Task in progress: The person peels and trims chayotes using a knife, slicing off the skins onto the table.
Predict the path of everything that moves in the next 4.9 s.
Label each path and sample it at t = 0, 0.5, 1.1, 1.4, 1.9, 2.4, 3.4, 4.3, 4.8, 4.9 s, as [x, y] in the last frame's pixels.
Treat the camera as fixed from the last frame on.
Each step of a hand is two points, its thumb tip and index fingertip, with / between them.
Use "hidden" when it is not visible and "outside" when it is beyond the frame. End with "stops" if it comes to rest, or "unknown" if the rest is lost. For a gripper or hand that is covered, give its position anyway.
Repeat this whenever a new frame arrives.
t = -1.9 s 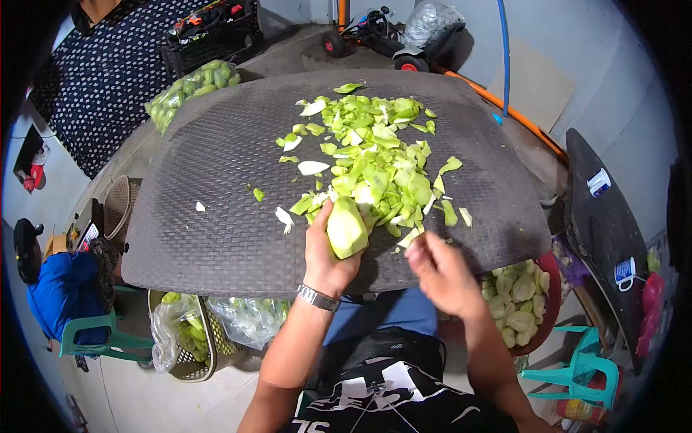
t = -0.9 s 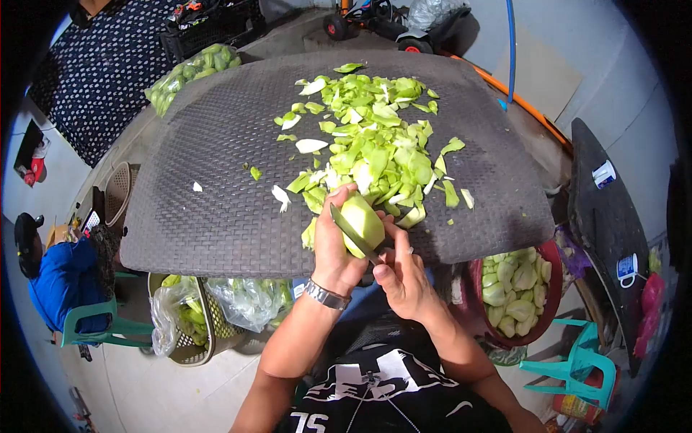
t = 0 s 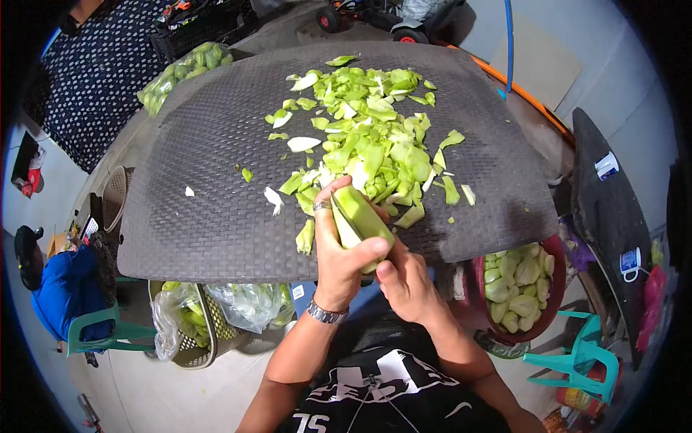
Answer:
large kitchen knife: [363, 238] [344, 263] [359, 244] [401, 259] [398, 238] [407, 224] [419, 199] [399, 177] [350, 218] [346, 215]
peeled chayote: [360, 223] [352, 239] [357, 230] [383, 244] [388, 234] [396, 221] [369, 223] [338, 182] [347, 179] [348, 181]
left hand: [376, 233]/[345, 178] [311, 193]/[351, 207] [286, 203]/[325, 187] [391, 271]/[404, 207] [380, 249]/[398, 209] [397, 239]/[399, 194] [383, 236]/[345, 199] [317, 160]/[341, 153] [316, 159]/[337, 154] [319, 161]/[336, 157]
right hand: [374, 265]/[372, 235] [363, 280]/[376, 245] [377, 268]/[389, 265] [399, 271]/[415, 255] [412, 253]/[421, 242] [426, 232]/[425, 214] [434, 210]/[429, 237] [409, 210]/[411, 205] [353, 245]/[383, 184] [350, 243]/[381, 176]

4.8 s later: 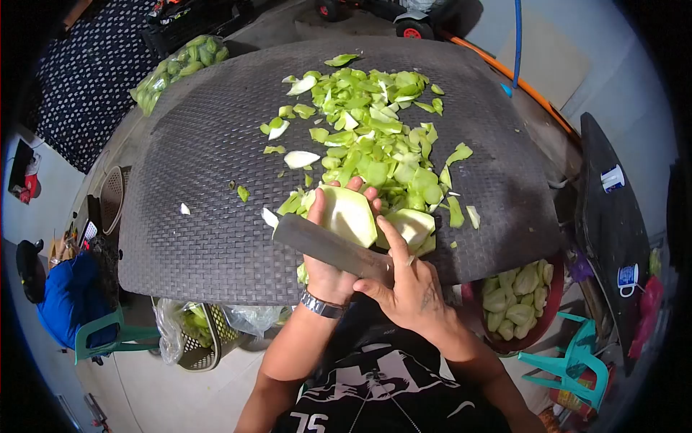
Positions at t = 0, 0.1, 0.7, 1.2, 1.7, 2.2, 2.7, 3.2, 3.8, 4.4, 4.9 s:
large kitchen knife: [351, 258] [347, 257] [352, 218] [434, 166] [404, 254] [397, 256] [395, 261] [398, 266] [390, 261] [388, 268] [384, 250]
peeled chayote: [348, 215] [349, 216] [360, 218] [336, 216] [339, 212] [355, 217] [361, 220] [367, 220] [337, 204] [355, 220] [347, 232]
left hand: [315, 193]/[338, 187] [318, 195]/[336, 189] [334, 203]/[349, 186] [298, 187]/[337, 171] [300, 177]/[347, 175] [316, 178]/[371, 182] [336, 174]/[384, 192] [341, 178]/[384, 191] [292, 180]/[336, 170] [304, 191]/[357, 187] [296, 215]/[340, 197]
right hand: [354, 288]/[386, 218] [351, 288]/[385, 213] [363, 251]/[385, 212] [449, 174]/[447, 185] [412, 280]/[416, 268] [403, 285]/[403, 272] [398, 290]/[403, 282] [402, 292]/[406, 290] [405, 287]/[414, 259] [399, 288]/[415, 274] [395, 273]/[413, 259]

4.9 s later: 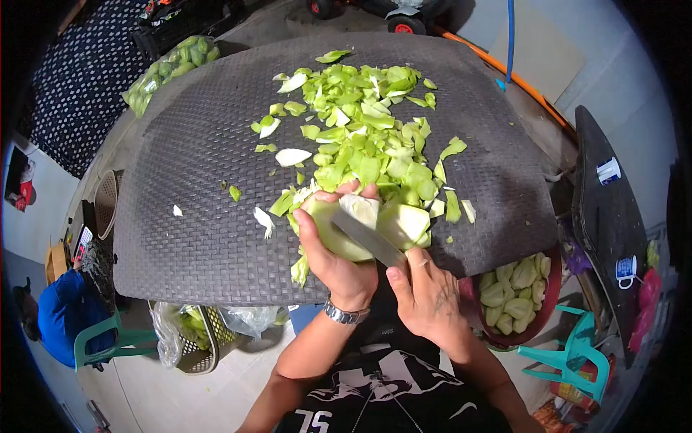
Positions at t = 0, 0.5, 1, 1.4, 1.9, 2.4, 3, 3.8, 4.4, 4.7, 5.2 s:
large kitchen knife: [378, 247] [409, 216] [516, 274] [536, 242] [428, 219] [375, 268] [405, 183] [432, 215] [410, 224] [408, 230] [404, 260]
peeled chayote: [339, 229] [349, 228] [551, 247] hidden hidden hidden hidden hidden hidden hidden hidden
peeled chayote half: [403, 225] [403, 225] [407, 228] [418, 226] [388, 235] [385, 261] [367, 249] [326, 227] [326, 222] [351, 238] [337, 223]
left hand: [287, 213]/[332, 194] [331, 203]/[365, 194] [408, 232]/[381, 202] [417, 240]/[400, 204] [402, 240]/[397, 221] [391, 261]/[394, 242] [381, 262]/[367, 224] [328, 229]/[312, 200] [292, 189]/[323, 183] [315, 199]/[357, 200] [302, 187]/[350, 185]
right hand: [390, 270]/[408, 255] [379, 254]/[381, 245] [556, 253]/[541, 243] [536, 237]/[515, 237] [408, 243]/[422, 208] [389, 286]/[394, 223] [421, 183]/[424, 188] [432, 227]/[411, 238] [414, 234]/[392, 242] [407, 251]/[407, 226] [415, 292]/[411, 242]

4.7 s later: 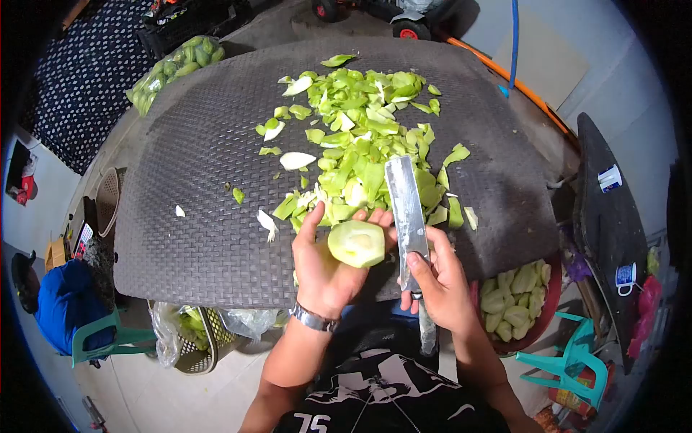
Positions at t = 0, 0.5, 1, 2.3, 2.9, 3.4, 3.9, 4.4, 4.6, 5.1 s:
large kitchen knife: [411, 236] [407, 266] [399, 272] [393, 274] [385, 275] [378, 264] [366, 273] [362, 274] [364, 271] [360, 266]
peeled chayote half: [356, 244] [343, 227] [343, 230] [353, 233] [346, 230] [320, 207] [323, 213] [327, 224] [329, 228] [332, 231]
left hand: [320, 204]/[361, 206] [308, 192]/[355, 191] [317, 192]/[361, 198] [323, 196]/[371, 202] [316, 199]/[356, 197] [273, 186]/[315, 172] [273, 195]/[317, 180] [274, 212]/[321, 192] [276, 216]/[324, 196] [279, 225]/[323, 202]
right hand: [410, 257]/[410, 232] [418, 298]/[414, 248] [418, 310]/[412, 264] [405, 306]/[403, 255] [390, 304]/[391, 252] [401, 305]/[394, 266] [391, 302]/[381, 266] [386, 302]/[380, 262] [384, 299]/[380, 261] [378, 293]/[375, 258]

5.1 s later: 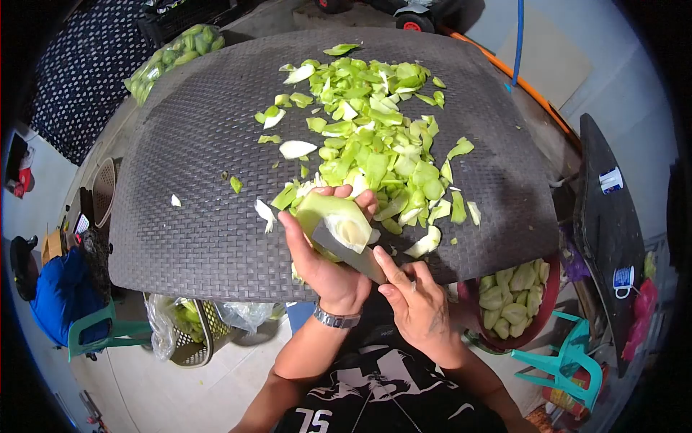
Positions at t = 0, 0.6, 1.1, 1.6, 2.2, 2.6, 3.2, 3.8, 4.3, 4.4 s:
large kitchen knife: [361, 260] [377, 242] [383, 251] [405, 250] [394, 249] [396, 253] [392, 258] [434, 188] [469, 237] [480, 303]
peeled chayote half: [334, 223] [340, 214] [333, 214] [325, 214] [337, 213] [345, 214] [346, 209] [339, 216] [424, 253] [487, 232]
left hand: [279, 215]/[325, 192] [304, 186]/[328, 179] [292, 193]/[319, 179] [285, 190]/[324, 183] [298, 182]/[336, 181] [319, 172]/[362, 185] [308, 175]/[357, 178] [333, 203]/[342, 189] [395, 251]/[389, 226] [373, 265]/[374, 247]
right hand: [379, 288]/[378, 252] [396, 271]/[387, 262] [395, 272]/[389, 275] [415, 269]/[404, 276] [406, 277]/[408, 277] [412, 282]/[412, 281] [401, 277]/[399, 286] [455, 215]/[460, 215] [443, 257]/[447, 253] [500, 250]/[493, 247]

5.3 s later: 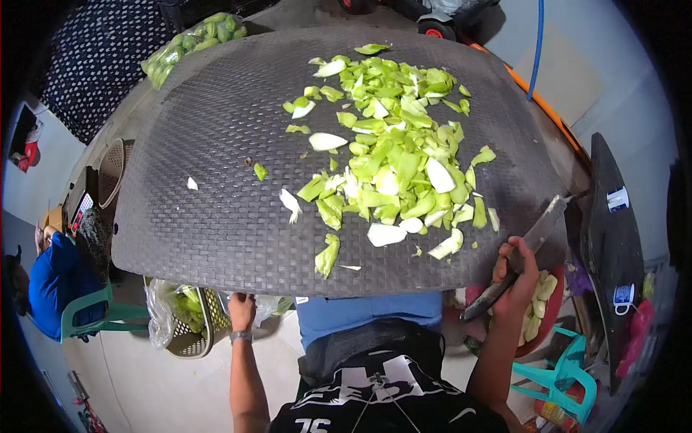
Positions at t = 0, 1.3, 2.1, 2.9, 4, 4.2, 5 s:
large kitchen knife: [523, 249] [506, 230] [505, 231] [504, 232] [514, 197] [504, 205] [399, 265]
unpeeled green chayote: hidden hidden hidden hidden [268, 298] [321, 269] [394, 227]
left hand: [248, 292]/[249, 293] [274, 289]/[265, 287] [273, 289]/[263, 286] [268, 290]/[259, 287] [239, 322]/[278, 269] [278, 299]/[338, 242] [406, 267]/[389, 212]
right hand: [525, 243]/[513, 239] [489, 235]/[483, 235] [489, 235]/[484, 235] [489, 236]/[483, 235] [485, 221]/[472, 229] [484, 231]/[476, 240] [409, 296]/[430, 202]

